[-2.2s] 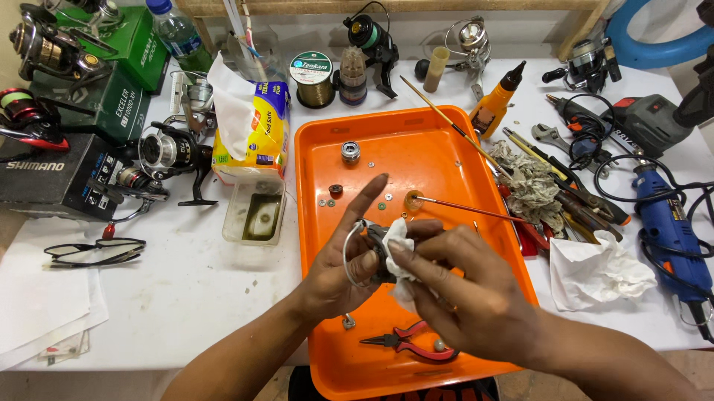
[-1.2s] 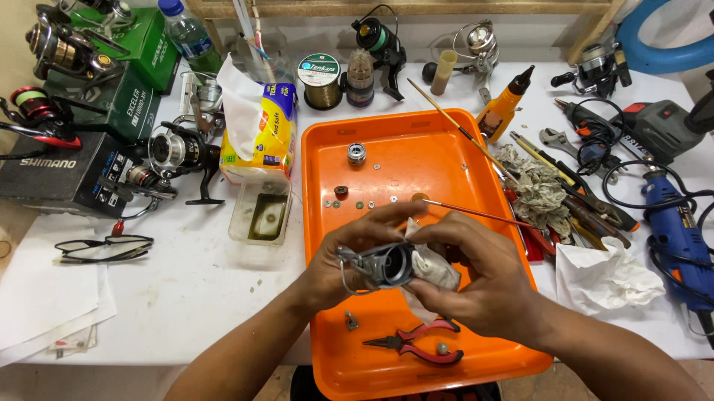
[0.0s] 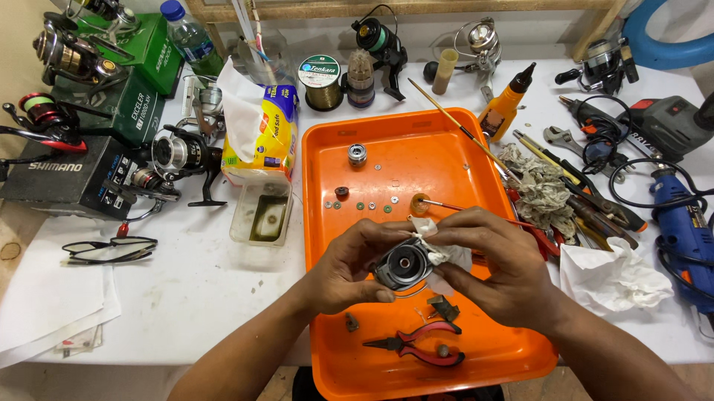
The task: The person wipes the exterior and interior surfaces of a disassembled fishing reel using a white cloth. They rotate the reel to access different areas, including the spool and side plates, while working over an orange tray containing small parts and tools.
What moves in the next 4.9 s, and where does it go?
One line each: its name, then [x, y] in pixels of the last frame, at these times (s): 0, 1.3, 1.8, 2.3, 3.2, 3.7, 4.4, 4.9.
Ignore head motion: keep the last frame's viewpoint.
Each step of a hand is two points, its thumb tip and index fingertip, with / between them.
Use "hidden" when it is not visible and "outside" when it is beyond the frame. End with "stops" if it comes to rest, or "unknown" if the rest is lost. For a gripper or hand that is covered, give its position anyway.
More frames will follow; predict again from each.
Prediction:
dark fishing reel rotor with wire bail: [403, 265] [393, 268] [396, 274] [392, 264] [394, 285] [401, 287] [394, 329] [402, 283]
white wiping tissue: [440, 250] [424, 298] [435, 273] [432, 262] [414, 305] [437, 317] [437, 311] [438, 301]
left hand: [391, 298]/[399, 242] [405, 280]/[399, 249] [412, 284]/[408, 250] [406, 271]/[405, 234] [403, 318]/[417, 253] [403, 318]/[419, 256] [389, 354]/[418, 337] [410, 307]/[414, 257]
right hand: [434, 267]/[431, 238] [419, 302]/[413, 286] [436, 276]/[422, 275] [425, 277]/[413, 262] [418, 300]/[412, 284] [427, 319]/[413, 304] [438, 343]/[422, 317] [427, 299]/[422, 291]

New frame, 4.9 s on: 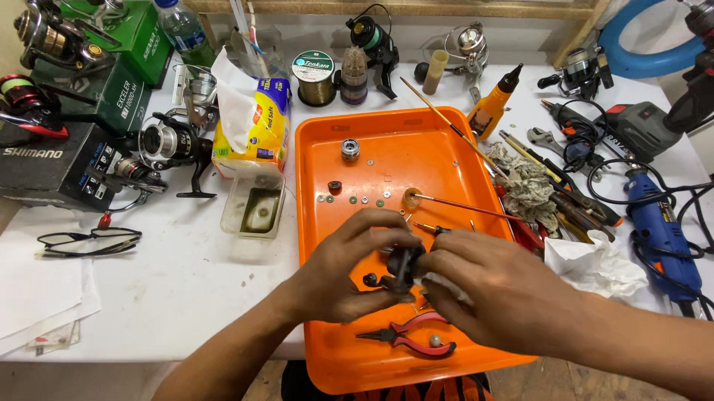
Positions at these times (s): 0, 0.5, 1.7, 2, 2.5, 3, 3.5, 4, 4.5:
dark fishing reel rotor with wire bail: [402, 268] [396, 265] [394, 254] [403, 259] [403, 257] [407, 260] stops
white wiping tissue: [437, 285] [432, 279] [399, 274] [407, 284] [403, 283] [411, 292] [439, 311] [429, 307] [433, 303]
left hand: [409, 293]/[415, 242] [412, 296]/[398, 242] [407, 284]/[388, 225] [413, 290]/[404, 233] [410, 286]/[408, 227] [412, 291]/[410, 234] [413, 290]/[416, 237] stops
right hand: [426, 284]/[421, 275] [435, 285]/[433, 265] [406, 289]/[399, 278] [419, 295]/[412, 281] [415, 301]/[403, 279] [426, 309]/[409, 283] [434, 299]/[426, 283] [419, 285]/[420, 275] [420, 281]/[426, 273]

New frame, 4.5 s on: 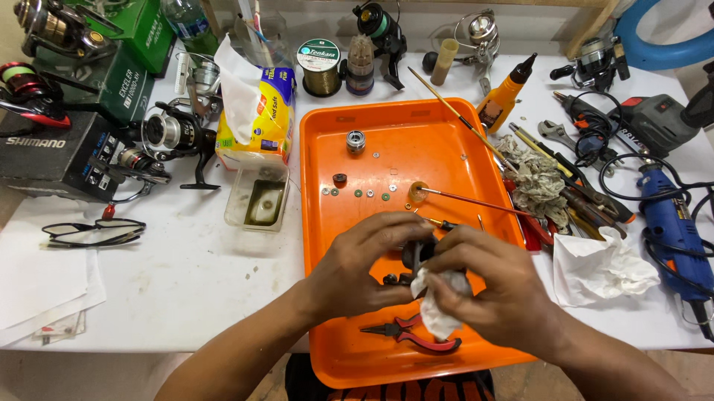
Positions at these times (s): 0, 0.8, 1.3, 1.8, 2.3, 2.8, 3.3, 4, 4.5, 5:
dark fishing reel rotor with wire bail: [416, 256] [399, 244] [394, 251] [398, 253] [398, 256] [404, 252] [402, 255] [405, 256] [400, 249] [395, 248]
white wiping tissue: [440, 301] [420, 267] [432, 272] [421, 269] [439, 273] [423, 267] [412, 264] [419, 273] [451, 253] [446, 265]
left hand: [426, 282]/[426, 232] [396, 258]/[415, 222] [390, 276]/[411, 225] [407, 276]/[416, 230] [405, 279]/[417, 233] [403, 259]/[425, 242] [409, 250]/[422, 255] [413, 261]/[424, 257] [419, 268]/[414, 232] [420, 274]/[399, 220]
right hand: [426, 278]/[432, 270] [424, 281]/[411, 261] [429, 288]/[424, 270] [432, 281]/[421, 271] [435, 276]/[425, 268] [434, 283]/[431, 265] [439, 287]/[419, 266] [427, 283]/[426, 270] [426, 263]/[425, 239] [423, 257]/[420, 251]

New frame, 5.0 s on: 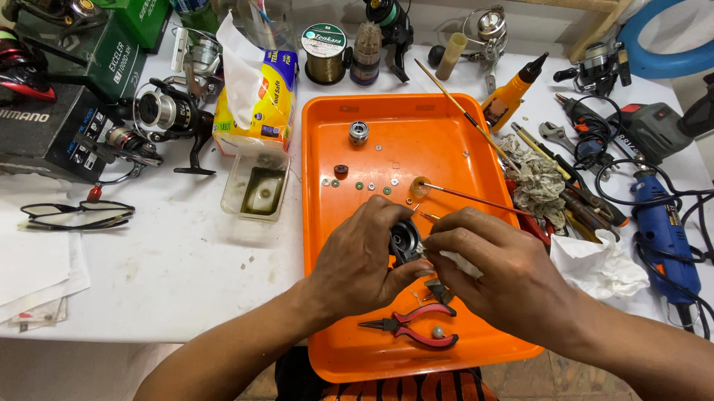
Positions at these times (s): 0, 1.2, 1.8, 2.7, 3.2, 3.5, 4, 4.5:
dark fishing reel rotor with wire bail: [403, 242] [417, 262] [406, 261] [416, 266] [409, 275] [415, 277] [408, 288] [410, 290]
white wiping tissue: [455, 262] [466, 283] [461, 276] [435, 281] [507, 258] [509, 258] [437, 285] [431, 286]
left hand: [429, 270]/[408, 214] [442, 294]/[421, 230] [408, 312]/[420, 231] [427, 287]/[431, 256] [423, 329]/[430, 252] [424, 320]/[442, 256] [428, 327]/[445, 273] [425, 320]/[426, 285]
right hand: [431, 253]/[429, 246] [431, 284]/[440, 275] [460, 279]/[455, 269] [441, 316]/[433, 286] [471, 261]/[481, 246] [475, 269]/[473, 244] [440, 310]/[422, 287] [422, 335]/[408, 321]

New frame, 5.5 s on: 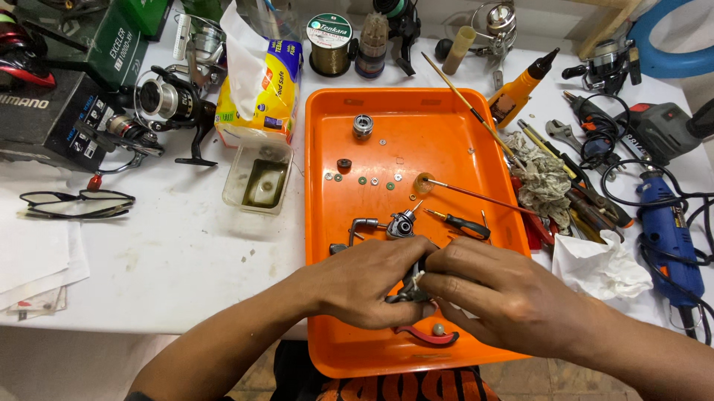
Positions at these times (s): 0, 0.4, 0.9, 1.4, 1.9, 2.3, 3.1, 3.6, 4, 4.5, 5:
dark fishing reel rotor with wire bail: [411, 284] [413, 290] [425, 253] [409, 247] [407, 249] [409, 251] stops
white wiping tissue: [424, 285] [457, 308] [512, 262] [451, 285] [458, 285] [460, 287] [472, 290] [458, 287] [459, 288] [448, 287] [464, 289]
left hand: [430, 310]/[427, 276] [426, 320]/[420, 288] [436, 290]/[441, 227] [427, 256]/[422, 226] [433, 258]/[414, 228] [436, 260]/[415, 232] [439, 265]/[414, 239] [436, 263]/[412, 242] [439, 268]/[411, 242] [429, 263]/[412, 242] [432, 266]/[407, 242]
right hand: [431, 297]/[419, 287] [434, 307]/[419, 297] [473, 266]/[477, 238] [432, 279]/[427, 262] [439, 274]/[439, 260] [449, 277]/[439, 262] [440, 279]/[441, 264] [441, 284]/[432, 262] [440, 281]/[437, 262] [432, 280]/[431, 268] [434, 279]/[428, 263]

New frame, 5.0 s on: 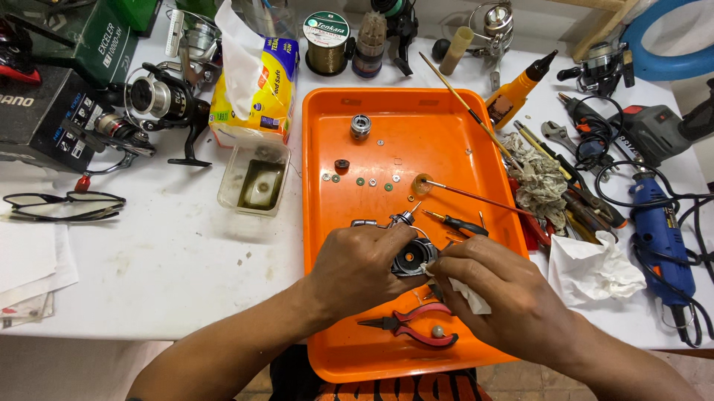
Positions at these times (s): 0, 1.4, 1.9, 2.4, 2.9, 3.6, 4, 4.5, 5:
white wiping tissue: [466, 293] [446, 288] [434, 265] [433, 268] [437, 273] [444, 275] [474, 236] [505, 263] [471, 261]
left hand: [432, 269]/[408, 244] [427, 263]/[407, 246] [423, 255]/[401, 246] [422, 258]/[407, 243] [427, 261]/[412, 247] [434, 263]/[418, 250] [451, 273]/[420, 243] [454, 281]/[423, 246] [441, 267]/[419, 227]
right hand: [436, 282]/[431, 267] [442, 285]/[429, 271] [436, 286]/[433, 264] [446, 282]/[430, 266] [443, 292]/[438, 274] [457, 301]/[444, 277] [485, 247]/[477, 235] [471, 254]/[478, 236] [433, 285]/[430, 233]

